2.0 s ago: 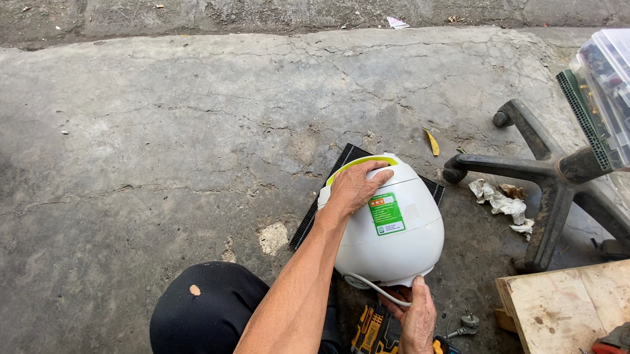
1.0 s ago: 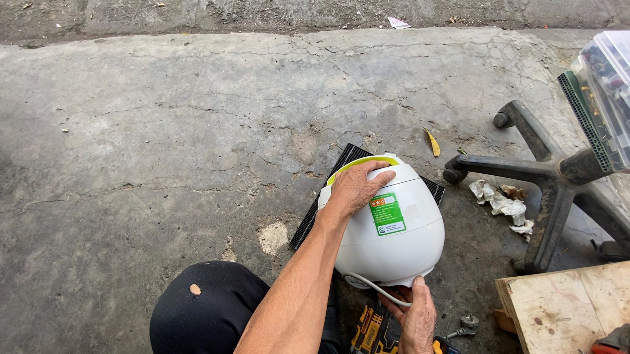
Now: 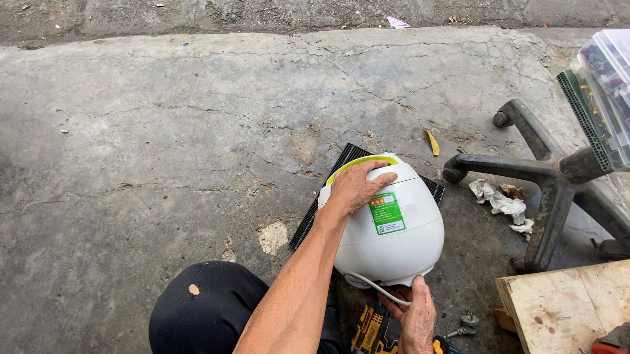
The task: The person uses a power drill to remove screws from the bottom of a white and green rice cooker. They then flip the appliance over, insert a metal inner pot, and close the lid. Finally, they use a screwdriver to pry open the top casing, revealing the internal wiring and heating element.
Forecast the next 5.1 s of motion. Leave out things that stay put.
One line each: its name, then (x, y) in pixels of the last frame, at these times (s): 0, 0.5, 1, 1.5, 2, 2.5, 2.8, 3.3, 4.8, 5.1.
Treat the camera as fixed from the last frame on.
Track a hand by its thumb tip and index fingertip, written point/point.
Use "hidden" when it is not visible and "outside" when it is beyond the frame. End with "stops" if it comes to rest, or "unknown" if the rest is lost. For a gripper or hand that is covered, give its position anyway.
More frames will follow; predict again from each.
white and green rice cooker: (384, 218) (383, 217) (383, 218) (383, 218) (383, 218) (384, 218) (384, 218) (384, 218) (386, 205) (383, 206)
white rice cooker bottom casing: (392, 255) (391, 254) (391, 255) (391, 254) (391, 254) (391, 255) (391, 255) (391, 254) (393, 231) (391, 228)
grey power cord: (380, 290) (380, 289) (380, 290) (380, 290) (380, 290) (380, 290) (380, 290) (380, 290) (373, 230) (381, 240)
left hand: (394, 176)/(388, 164) (395, 177)/(388, 164) (395, 177)/(388, 164) (396, 177)/(388, 164) (395, 176)/(388, 164) (396, 177)/(388, 164) (396, 177)/(387, 164) (396, 177)/(388, 164) (370, 158)/(344, 142) (366, 162)/(342, 144)
right hand: (422, 277)/(406, 278) (422, 277)/(405, 279) (422, 277)/(406, 278) (422, 277)/(406, 277) (422, 277)/(406, 278) (422, 277)/(405, 279) (422, 277)/(406, 278) (422, 277)/(407, 278) (437, 251)/(439, 238) (425, 238)/(446, 222)

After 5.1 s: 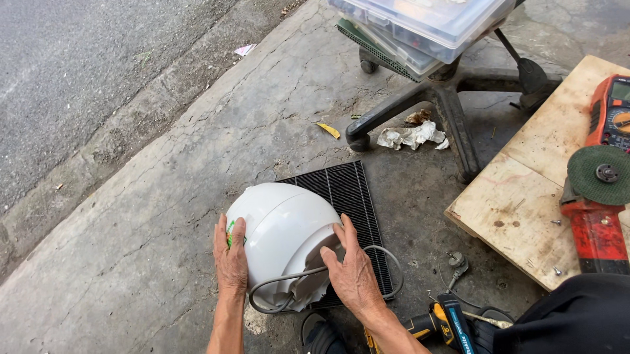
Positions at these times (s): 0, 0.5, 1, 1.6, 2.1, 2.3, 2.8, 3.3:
white rice cooker bottom casing: (302, 257) (303, 256) (304, 256) (302, 252) (315, 244) (318, 244) (317, 243) (321, 239)
grey power cord: (300, 274) (305, 275) (339, 285) (331, 335) (343, 287) (351, 309) stops
left hand: (240, 222)/(223, 214) (239, 224)/(223, 216) (237, 216)/(223, 212) (231, 212)/(218, 212) (249, 235)/(234, 238) (256, 241)/(241, 256) (256, 243)/(247, 263) (263, 247)/(243, 260)
right hand: (326, 250)/(344, 213) (304, 275)/(322, 229) (277, 347)/(268, 312) (325, 269)/(329, 252) (329, 223)/(344, 203) (307, 245)/(327, 205) (302, 254)/(322, 205) (306, 254)/(317, 206)

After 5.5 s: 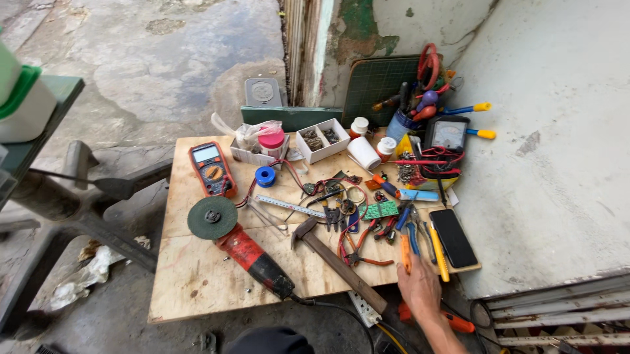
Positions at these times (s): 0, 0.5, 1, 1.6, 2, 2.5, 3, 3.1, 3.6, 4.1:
orange-handled knife: (406, 248) (337, 278) (182, 344) outside outside outside outside outside outside outside

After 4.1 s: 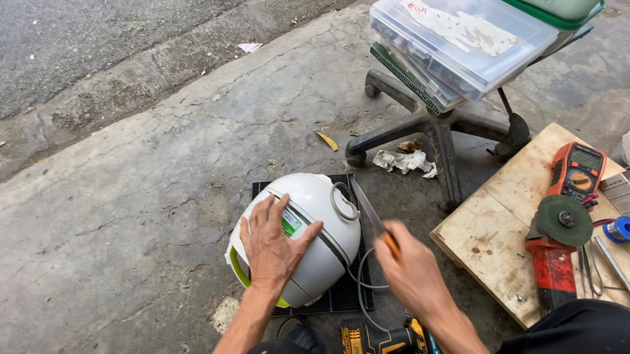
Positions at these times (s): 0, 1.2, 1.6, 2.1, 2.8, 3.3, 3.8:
white and green rice cooker: (293, 239) (289, 263) (290, 264) (290, 267) (289, 268) (294, 268) (291, 276)
white rice cooker bottom casing: (325, 213) (336, 226) (350, 229) (351, 231) (341, 225) (361, 242) (363, 241)
orange-handled knife: (382, 232) (328, 187) (360, 188) (373, 207) (350, 219) (386, 228) (426, 272)
grey power cord: (363, 280) (361, 290) (384, 281) (381, 290) (408, 275) (383, 317) (388, 294)
left hand: (321, 228)/(286, 198) (331, 272)/(294, 242) (319, 275)/(290, 249) (309, 281)/(283, 256) (278, 272)/(257, 266) (302, 267)/(271, 243) (293, 251)/(271, 239)
right hand: (381, 244)/(376, 243) (305, 201)/(338, 199) (340, 192)/(362, 196) (351, 223)/(373, 199) (328, 234)/(357, 202) (365, 228)/(389, 214) (409, 271)/(415, 270)

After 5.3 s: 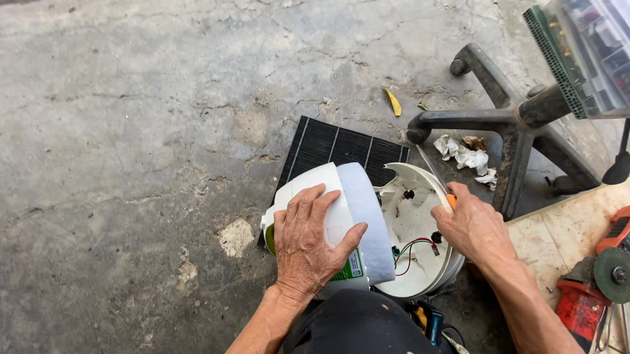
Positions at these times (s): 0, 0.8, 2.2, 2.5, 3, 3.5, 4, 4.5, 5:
white and green rice cooker: (330, 228) (326, 226) (348, 230) (326, 225) (335, 234) (320, 254) (334, 235) (358, 219) (351, 231)
white rice cooker bottom casing: (418, 232) (418, 228) (423, 232) (425, 232) (429, 231) (412, 204) (431, 181) (476, 178) (501, 220)
orange-handled knife: (446, 193) (450, 190) (465, 212) (467, 214) (473, 227) (453, 208) (486, 181) (516, 211) (547, 263)
grey power cord: hidden hidden hidden hidden hidden (484, 293) (447, 317) (448, 298) hidden
left hand: (362, 228)/(336, 196) (361, 223)/(333, 192) (351, 199)/(325, 177) (340, 184)/(318, 157) (327, 193)/(289, 171) (268, 249)/(230, 200) (278, 240)/(241, 180) (324, 263)/(280, 231) (336, 289)/(292, 261)
right hand: (442, 210)/(451, 190) (444, 207)/(450, 188) (437, 210)/(473, 199) (440, 210)/(469, 207) (445, 222)/(477, 218) (410, 220)/(464, 191) (431, 196)/(499, 164) (461, 217)/(535, 195) (505, 264)/(554, 246)

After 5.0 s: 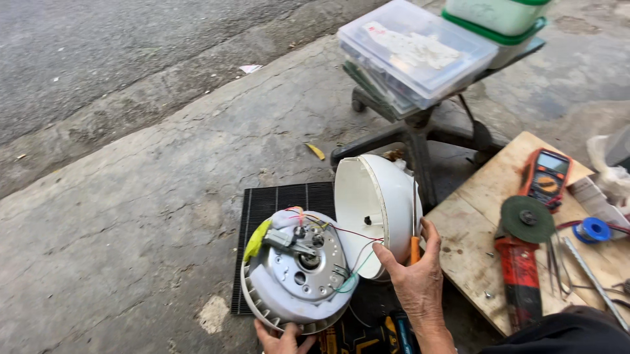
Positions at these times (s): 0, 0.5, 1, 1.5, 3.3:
white rice cooker bottom casing: (378, 215) (392, 228) (408, 241) stops
orange-handled knife: (414, 235) (433, 260) (452, 285) (460, 289) outside
left hand: (297, 326)/(258, 317) (255, 243)/(233, 233) (262, 222)/(266, 237) (249, 242)/(247, 237) (265, 243)/(252, 243)
right hand: (377, 248)/(423, 220) (399, 267)/(440, 240) (421, 280)/(458, 271) (431, 285)/(446, 262) outside

